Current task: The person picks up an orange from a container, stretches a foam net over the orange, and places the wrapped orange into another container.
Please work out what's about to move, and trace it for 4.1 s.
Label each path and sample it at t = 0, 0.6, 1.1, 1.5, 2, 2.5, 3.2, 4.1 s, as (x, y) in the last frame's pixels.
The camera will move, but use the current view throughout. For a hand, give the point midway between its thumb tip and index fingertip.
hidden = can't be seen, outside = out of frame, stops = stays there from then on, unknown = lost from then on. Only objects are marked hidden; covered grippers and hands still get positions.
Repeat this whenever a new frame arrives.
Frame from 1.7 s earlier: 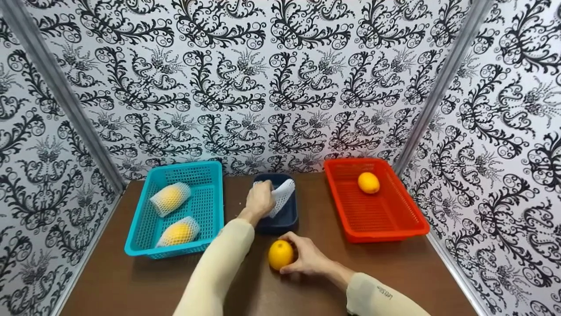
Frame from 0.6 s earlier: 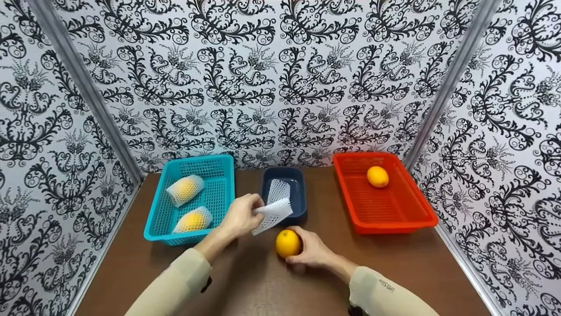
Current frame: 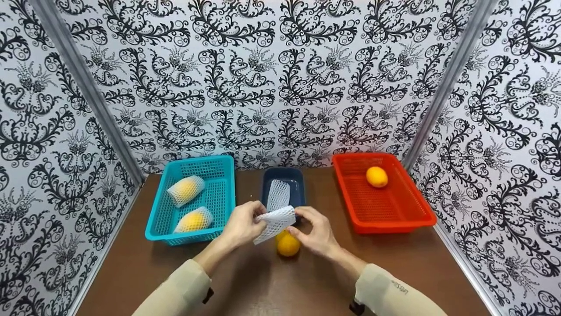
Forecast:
orange: (288, 244) (288, 244) (288, 244) (288, 244) (288, 244) (288, 244) (275, 236) (278, 241)
white foam net: (274, 223) (277, 232) (277, 227) (289, 228) (289, 220) (280, 224) (278, 228) (281, 230)
left hand: (265, 222) (269, 227) (275, 217) (290, 214) (280, 210) (272, 217) (268, 223) (271, 227)
right hand: (292, 223) (288, 226) (293, 218) (287, 217) (292, 211) (286, 218) (289, 224) (294, 225)

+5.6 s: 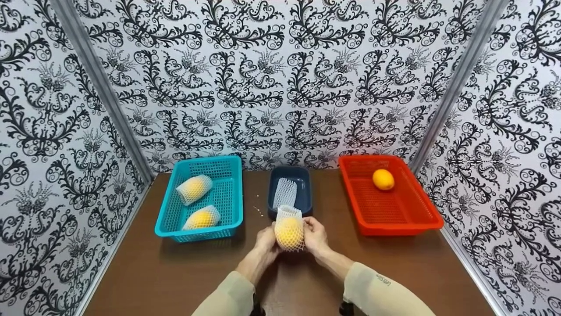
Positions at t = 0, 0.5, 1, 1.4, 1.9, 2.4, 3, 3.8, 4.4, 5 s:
orange: (289, 233) (287, 230) (289, 224) (294, 223) (295, 223) (296, 221) (299, 219) (276, 206) (259, 190) (227, 178)
white foam net: (289, 228) (288, 228) (289, 221) (294, 222) (294, 222) (295, 220) (297, 216) (274, 205) (256, 189) (223, 177)
right hand: (301, 226) (298, 232) (293, 223) (297, 222) (299, 219) (301, 218) (297, 220) (277, 208) (258, 192) (227, 181)

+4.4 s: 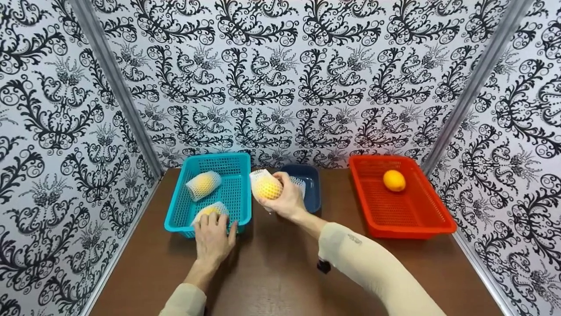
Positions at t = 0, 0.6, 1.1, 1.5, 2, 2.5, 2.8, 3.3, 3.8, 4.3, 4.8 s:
orange: (268, 188) (236, 177) (229, 183) (227, 190) (227, 196) (230, 194) stops
white foam net: (266, 187) (233, 175) (227, 182) (224, 188) (224, 195) (228, 193) stops
left hand: (234, 223) (233, 223) (232, 225) (232, 224) (231, 224) (231, 225) (230, 225) (234, 225) (270, 229) (304, 233) (343, 230)
right hand: (267, 190) (236, 179) (230, 184) (230, 191) (228, 195) (234, 194) (249, 196) (299, 194) (333, 190) (365, 192) (384, 189)

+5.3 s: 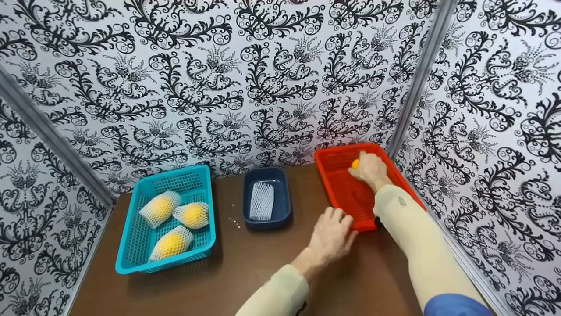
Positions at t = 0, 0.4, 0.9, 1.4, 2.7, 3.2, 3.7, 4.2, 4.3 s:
orange: (358, 165) (358, 166) (357, 166) (358, 166) (322, 186) (294, 222) (285, 232) (280, 236) (280, 235)
left hand: (353, 229) (355, 228) (355, 228) (354, 229) (309, 225) (290, 229) (286, 240) (280, 240) (279, 240)
right hand: (356, 169) (359, 163) (362, 166) (362, 168) (320, 187) (292, 225) (279, 237) stops

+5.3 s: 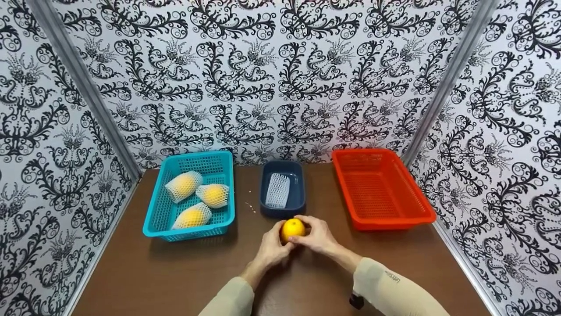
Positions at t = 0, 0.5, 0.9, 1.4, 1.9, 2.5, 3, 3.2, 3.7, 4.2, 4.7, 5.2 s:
white foam net: (277, 190) (277, 190) (277, 190) (277, 190) (277, 190) (279, 184) (279, 184) (281, 184) (285, 177) (280, 181) (282, 191) (279, 202)
left hand: (293, 235) (292, 239) (287, 236) (282, 204) (278, 189) (286, 191) (283, 195) (284, 195) (279, 187) (275, 191) (277, 203) (275, 215)

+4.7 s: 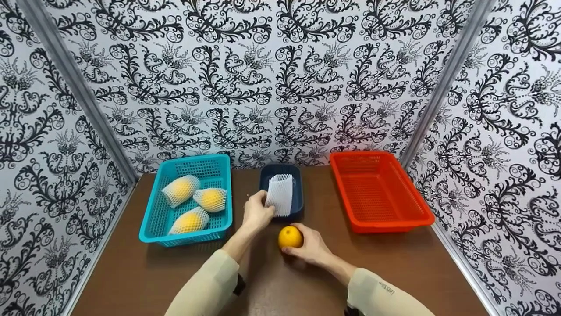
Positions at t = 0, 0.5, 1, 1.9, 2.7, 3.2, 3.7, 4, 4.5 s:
white foam net: (280, 195) (277, 207) (284, 206) (282, 214) (286, 217) (294, 220) (291, 221) (291, 224) (291, 230)
left hand: (275, 207) (273, 220) (283, 220) (289, 225) (293, 223) (289, 217) (283, 214) (282, 219) (278, 227)
right hand: (289, 240) (296, 226) (300, 223) (297, 218) (297, 214) unknown

